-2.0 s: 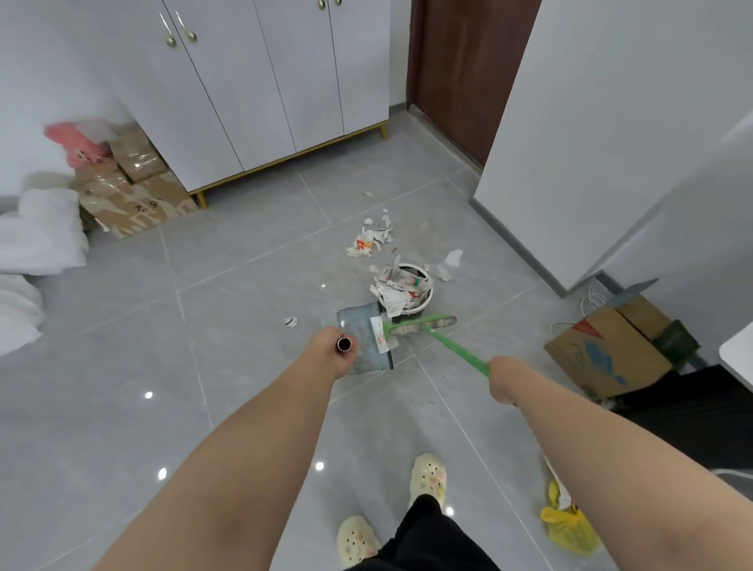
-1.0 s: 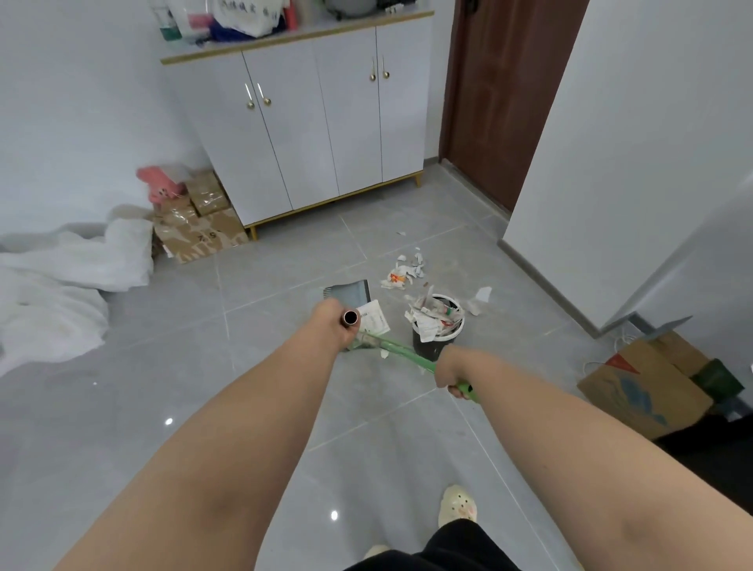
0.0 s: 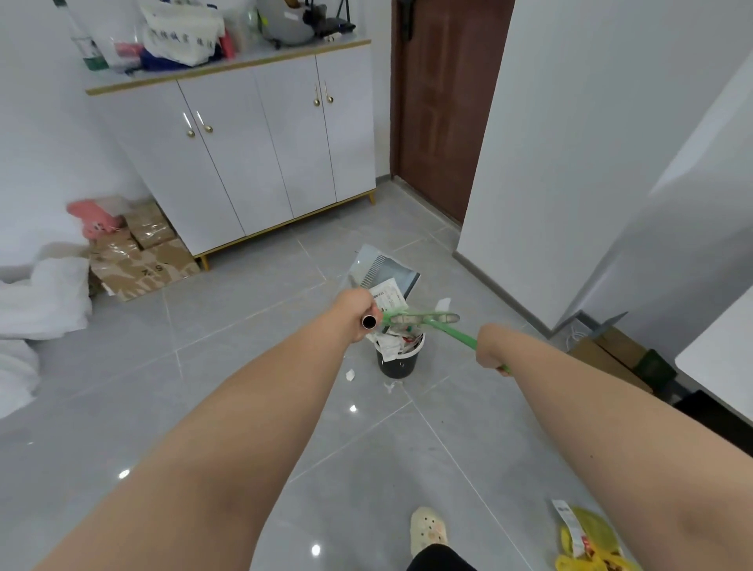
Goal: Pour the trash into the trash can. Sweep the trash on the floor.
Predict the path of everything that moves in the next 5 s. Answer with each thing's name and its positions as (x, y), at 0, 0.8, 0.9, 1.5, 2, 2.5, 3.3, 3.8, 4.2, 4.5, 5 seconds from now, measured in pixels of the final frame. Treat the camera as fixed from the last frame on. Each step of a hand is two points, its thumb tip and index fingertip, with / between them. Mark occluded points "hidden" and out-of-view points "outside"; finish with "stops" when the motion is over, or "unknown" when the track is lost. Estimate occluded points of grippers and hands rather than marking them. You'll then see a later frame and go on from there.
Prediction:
grey long-handled dustpan: (376, 276) (384, 259) (379, 257) (362, 249) (351, 253) (349, 264) (279, 301) (211, 345) (213, 359) (228, 360) (250, 379)
green broom: (452, 332) (456, 337) (455, 335) (455, 313) (450, 320) (462, 294) (336, 289) (266, 336) (291, 349) (314, 355) (333, 354)
white printed paper packet: (387, 297) (406, 307) (404, 305) (402, 300) (430, 334) stops
left hand: (365, 310)/(371, 301) (372, 305)/(379, 299) (370, 301)/(376, 295) (349, 279)/(351, 271) (339, 276)/(344, 266) (333, 282)/(334, 272) (263, 311)/(256, 306) (204, 351)/(197, 344) (186, 350)/(193, 348) (201, 349)/(210, 343) (213, 365)/(215, 370)
right hand: (492, 352)/(488, 352) (484, 363)/(483, 358) (482, 361)/(482, 357) (476, 338)/(479, 335) (476, 329)/(481, 315) (474, 331)/(473, 328) (364, 317)/(366, 314) (287, 353)/(290, 351) (319, 361)/(319, 356) (344, 373)/(344, 361) (358, 381)/(359, 378)

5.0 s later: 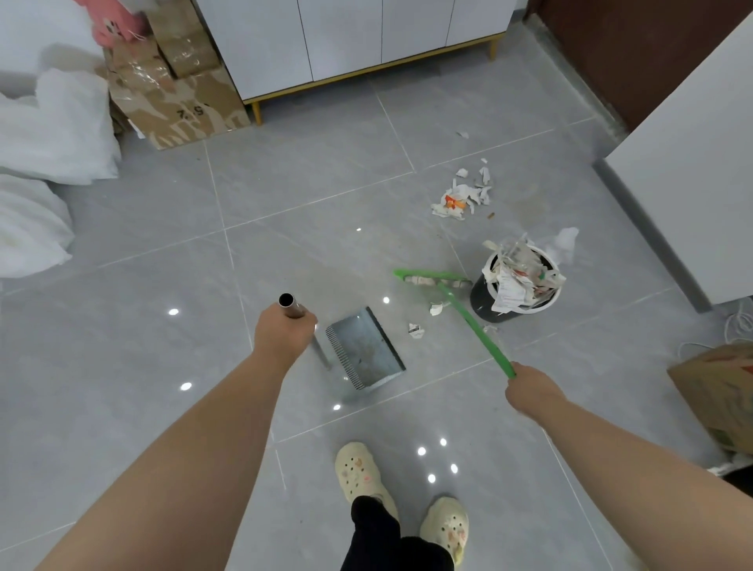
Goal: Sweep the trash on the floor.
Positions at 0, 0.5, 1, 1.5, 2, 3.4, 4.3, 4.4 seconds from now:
grey long-handled dustpan: (359, 351) (393, 376) (437, 399) (436, 407) (433, 406) (513, 167) (484, 138) (476, 136)
green broom: (473, 324) (473, 387) (539, 399) (520, 386) (492, 382) (651, 181) (567, 94) (562, 96)
white printed paper packet: (554, 281) (554, 281) (554, 281) (554, 281) (554, 281) (554, 281) (515, 147) (521, 133)
translucent plastic wrapper: (565, 244) (565, 244) (565, 244) (565, 244) (565, 244) (560, 245) (460, 188) (457, 192)
small crumpled paper scrap: (415, 331) (418, 385) (450, 408) (450, 415) (447, 412) (512, 188) (485, 160) (477, 159)
left hand: (304, 319)/(306, 327) (350, 339)/(353, 346) (387, 363)/(391, 373) (379, 378)/(381, 394) (374, 380)/(382, 400) (464, 147)/(468, 141) (441, 118)/(447, 115) (436, 117)/(443, 114)
right hand: (519, 384)/(510, 371) (522, 418)/(504, 415) (578, 452)/(571, 449) (570, 444)/(556, 438) (549, 423)/(520, 415) (639, 179)/(649, 170) (570, 94)/(564, 92) (573, 90)/(558, 96)

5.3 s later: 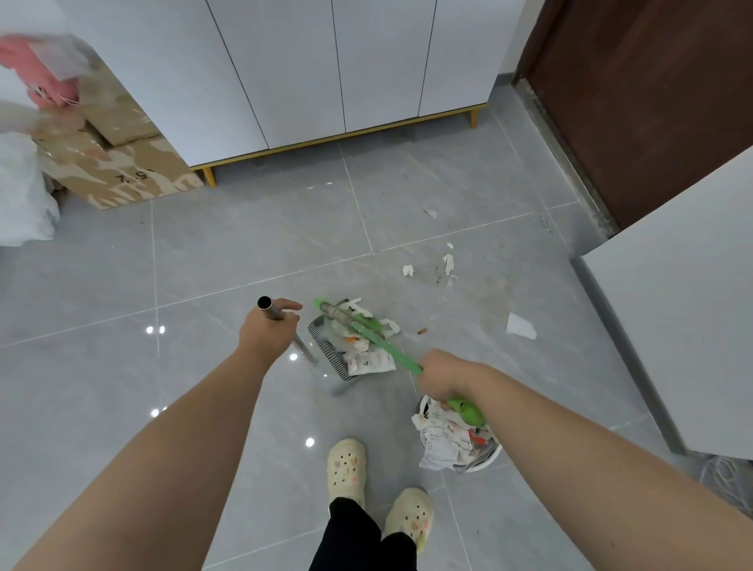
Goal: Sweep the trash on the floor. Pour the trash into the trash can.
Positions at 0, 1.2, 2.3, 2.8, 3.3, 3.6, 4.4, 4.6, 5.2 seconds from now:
grey long-handled dustpan: (334, 353) (286, 368) (266, 413) (235, 424) (194, 469) (205, 499) (229, 538) (258, 570) outside
green broom: (394, 351) (365, 310) (355, 383) (340, 404) (323, 453) (297, 485) (354, 451) (477, 494) outside
black trash can with white rim: (459, 436) (459, 436) (459, 436) (459, 436) (459, 436) (459, 436) (459, 436) (459, 436) (466, 452)
white printed paper packet: (371, 361) (329, 375) (304, 418) (269, 441) (226, 488) (237, 521) (276, 560) outside outside
crumpled white and orange paper scraps: (359, 331) (322, 351) (303, 372) (300, 366) (280, 386) (288, 410) (311, 394) (320, 373) (349, 314)
left hand: (289, 318)/(305, 310) (206, 342)/(219, 351) (187, 393)/(201, 394) (121, 413)/(138, 406) (93, 444)/(113, 439) (124, 464)/(145, 457) (142, 477)/(147, 514) (139, 501)/(136, 542) outside
right hand: (431, 385)/(432, 390) (397, 344)/(392, 349) (384, 414)/(387, 415) (360, 455)/(363, 447) (337, 507)/(339, 514) (311, 535)/(319, 522) (382, 528)/(380, 505) outside/(498, 558) outside

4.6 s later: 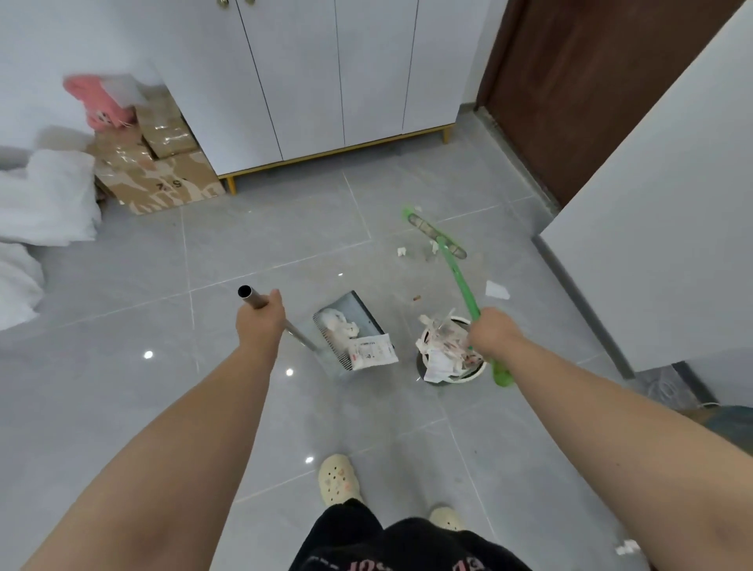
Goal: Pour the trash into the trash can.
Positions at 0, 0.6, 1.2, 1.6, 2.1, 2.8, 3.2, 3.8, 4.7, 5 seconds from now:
grey long-handled dustpan: (341, 337) (429, 296) (420, 268) (413, 239) (442, 225) (430, 245) (424, 245) (400, 220) (432, 208) (444, 191)
green broom: (464, 288) (565, 410) (505, 357) (516, 346) (566, 303) (544, 322) (527, 300) (471, 277) (501, 269) (515, 260)
black trash can with white rim: (451, 352) (459, 357) (431, 308) (414, 288) stops
white printed paper packet: (372, 351) (440, 299) (430, 284) (418, 258) (433, 272) (435, 286) (433, 281) (429, 275) stops
crumpled white and orange paper scraps: (338, 326) (426, 291) (420, 262) (413, 229) (438, 221) (443, 257) (437, 254) (407, 228) (435, 229) (449, 214)
left hand: (274, 294)/(276, 311) (338, 281)/(346, 296) (329, 251)/(340, 264) (332, 208)/(344, 226) (422, 225)/(435, 247) (477, 318)/(468, 321) (444, 303)/(456, 300) (434, 280)/(432, 264) (420, 265)/(427, 252) (427, 253)/(432, 242)
right hand: (475, 329)/(479, 328) (575, 400)/(577, 409) (512, 353)/(514, 351) (530, 363)/(525, 360) (573, 337)/(576, 346) (557, 356)/(554, 361) (562, 356)/(551, 341) (503, 330)/(501, 325) (557, 319)/(551, 313) (577, 314)/(568, 308)

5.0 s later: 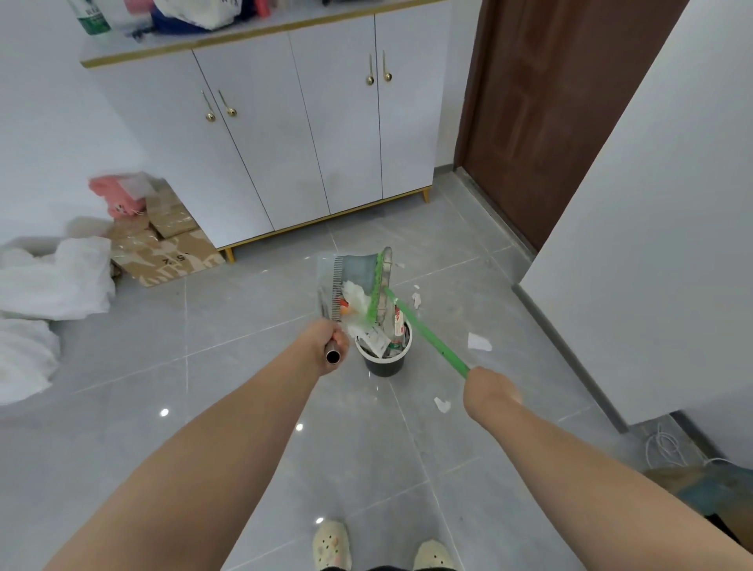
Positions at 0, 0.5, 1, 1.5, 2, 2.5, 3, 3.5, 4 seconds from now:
grey long-handled dustpan: (347, 284) (343, 284) (327, 290) (322, 291) (305, 297) (291, 318) (292, 327) (296, 332) (319, 323)
green broom: (428, 334) (441, 329) (398, 336) (417, 349) (407, 360) (384, 361) (386, 356) (405, 344) (425, 335)
crumpled white and orange paper scraps: (353, 303) (354, 309) (350, 324) (343, 316) (333, 318) (308, 334) (313, 340) (321, 347) (336, 337)
left hand: (338, 337)/(336, 329) (338, 331)/(339, 312) (330, 335)/(331, 327) (315, 337)/(312, 329) (302, 338)/(300, 329) (278, 357)/(272, 351) (275, 362)/(276, 348) (292, 352)/(283, 349) (338, 348)/(335, 345)
right hand: (481, 386)/(480, 379) (489, 384)/(488, 375) (438, 398)/(442, 389) (460, 417)/(463, 411) (451, 423)/(456, 415) (417, 400)/(420, 390) (420, 417)/(429, 408) (448, 413)/(454, 400) (463, 408)/(468, 398)

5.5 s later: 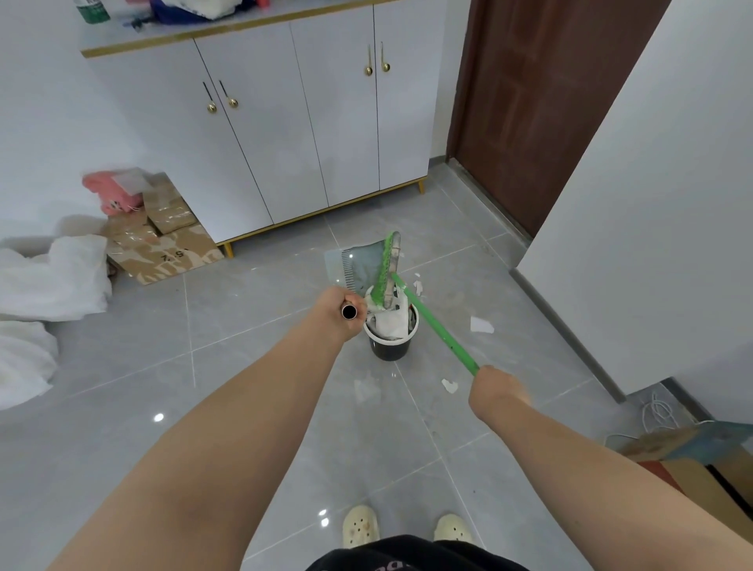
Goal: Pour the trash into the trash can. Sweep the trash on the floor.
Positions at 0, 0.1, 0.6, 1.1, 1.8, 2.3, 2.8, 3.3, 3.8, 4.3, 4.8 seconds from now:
grey long-handled dustpan: (355, 271) (355, 270) (350, 269) (341, 278) (330, 281) (294, 269) (298, 281) (289, 293) (294, 253) (352, 207) (357, 225)
green broom: (433, 321) (437, 321) (439, 320) (421, 334) (429, 330) (407, 330) (389, 306) (392, 325) (401, 276) (428, 223) (404, 217)
left hand: (353, 303)/(344, 295) (356, 303)/(348, 297) (350, 310)/(345, 300) (338, 307)/(334, 301) (333, 316)/(328, 307) (301, 307)/(298, 301) (296, 311)/(290, 304) (287, 316)/(281, 309) (292, 271)/(286, 266) (343, 225)/(343, 221) (338, 224)/(336, 222)
right hand: (486, 384)/(488, 380) (484, 383)/(488, 379) (487, 393)/(487, 391) (466, 393)/(469, 386) (475, 391)/(478, 387) (452, 381)/(456, 368) (425, 324)/(430, 321) (446, 368)/(447, 359) (431, 327)/(439, 322) (443, 247)/(445, 251) (419, 237)/(419, 236)

